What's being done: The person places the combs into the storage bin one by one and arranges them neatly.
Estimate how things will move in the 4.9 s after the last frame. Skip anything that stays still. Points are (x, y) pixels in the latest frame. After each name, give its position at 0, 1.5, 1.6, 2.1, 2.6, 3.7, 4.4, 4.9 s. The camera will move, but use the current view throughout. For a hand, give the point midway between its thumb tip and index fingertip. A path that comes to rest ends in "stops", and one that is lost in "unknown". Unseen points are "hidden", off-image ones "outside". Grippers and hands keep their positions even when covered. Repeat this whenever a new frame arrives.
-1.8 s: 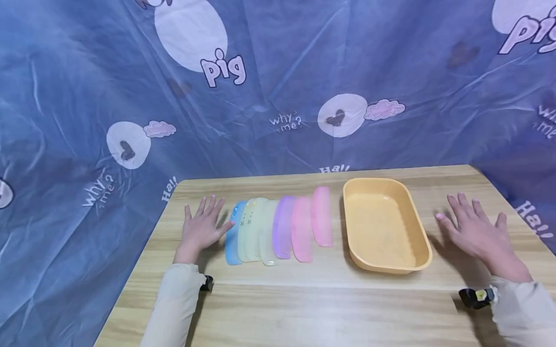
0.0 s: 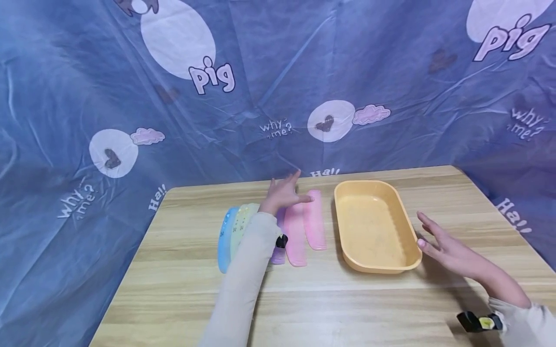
pink plastic comb: (314, 221) (314, 221) (314, 221) (315, 221) (314, 223) (309, 213) (322, 204) (346, 202)
left hand: (311, 184) (319, 199) (319, 199) (320, 200) (318, 201) (317, 188) (323, 176) (344, 173)
right hand: (428, 228) (422, 243) stops

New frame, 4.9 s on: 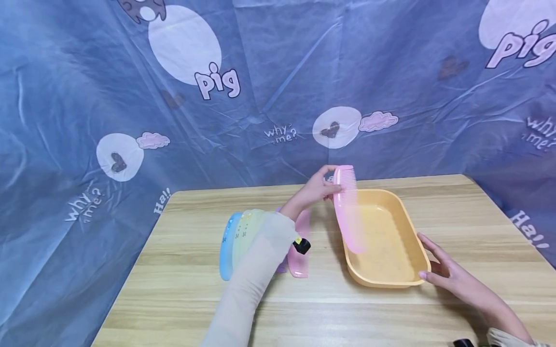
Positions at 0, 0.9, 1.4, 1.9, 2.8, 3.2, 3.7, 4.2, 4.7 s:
pink plastic comb: (348, 209) (382, 225) (384, 228) (389, 234) (389, 239) (388, 243) (384, 246) stops
left hand: (349, 179) (385, 197) (385, 200) (385, 205) (385, 208) (384, 210) (385, 206) (371, 196) (349, 192)

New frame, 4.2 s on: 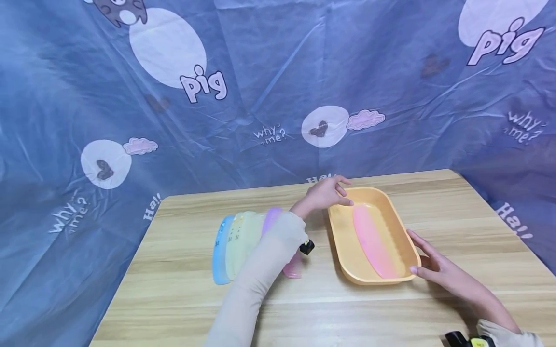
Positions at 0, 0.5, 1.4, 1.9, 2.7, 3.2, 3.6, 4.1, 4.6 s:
pink plastic comb: (293, 265) (293, 265) (293, 265) (285, 245) (286, 246) (287, 248) (288, 249) (290, 254) (284, 253)
left hand: (360, 194) (339, 191) (304, 205) (301, 213) (300, 217) (300, 218) (301, 220) (298, 224) (296, 224)

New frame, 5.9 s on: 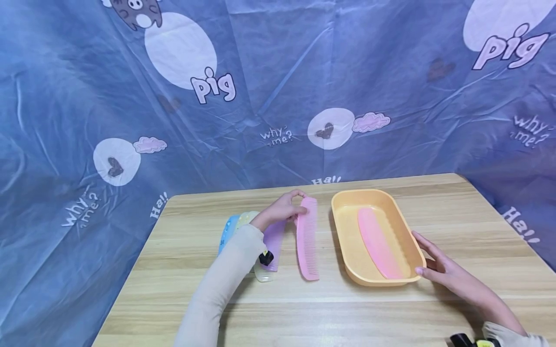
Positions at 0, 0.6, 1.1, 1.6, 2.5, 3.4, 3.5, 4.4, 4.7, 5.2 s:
pink plastic comb: (307, 239) (318, 231) (337, 228) (329, 218) (332, 225) (342, 243) stops
left hand: (313, 206) (321, 193) (342, 189) (354, 192) (352, 203) (350, 206) (349, 206) (307, 197) (295, 200) (285, 209)

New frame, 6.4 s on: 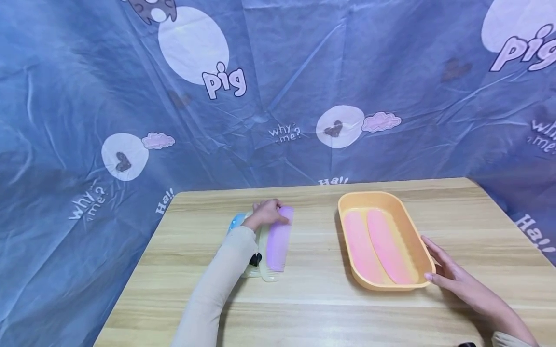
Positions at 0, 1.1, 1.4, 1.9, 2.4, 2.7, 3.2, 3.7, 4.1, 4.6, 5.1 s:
purple plastic comb: (279, 240) (286, 233) (295, 228) (315, 216) (338, 218) (354, 222) (360, 230) (362, 236) (361, 238) (366, 247) (366, 247)
left hand: (292, 216) (294, 204) (297, 196) (307, 186) (330, 185) (345, 188) (356, 196) (362, 203) (361, 205) (356, 205) (353, 205)

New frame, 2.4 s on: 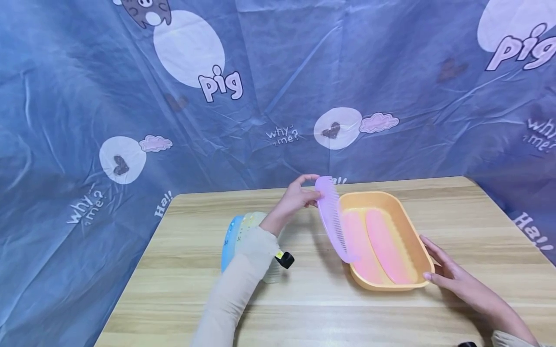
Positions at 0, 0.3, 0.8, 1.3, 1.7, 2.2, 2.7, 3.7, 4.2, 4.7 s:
purple plastic comb: (334, 221) (350, 224) (357, 232) (359, 238) (359, 240) (364, 249) stops
left hand: (328, 186) (343, 189) (354, 197) (360, 204) (359, 206) (354, 206) (351, 206) (388, 220) (393, 242) (390, 251)

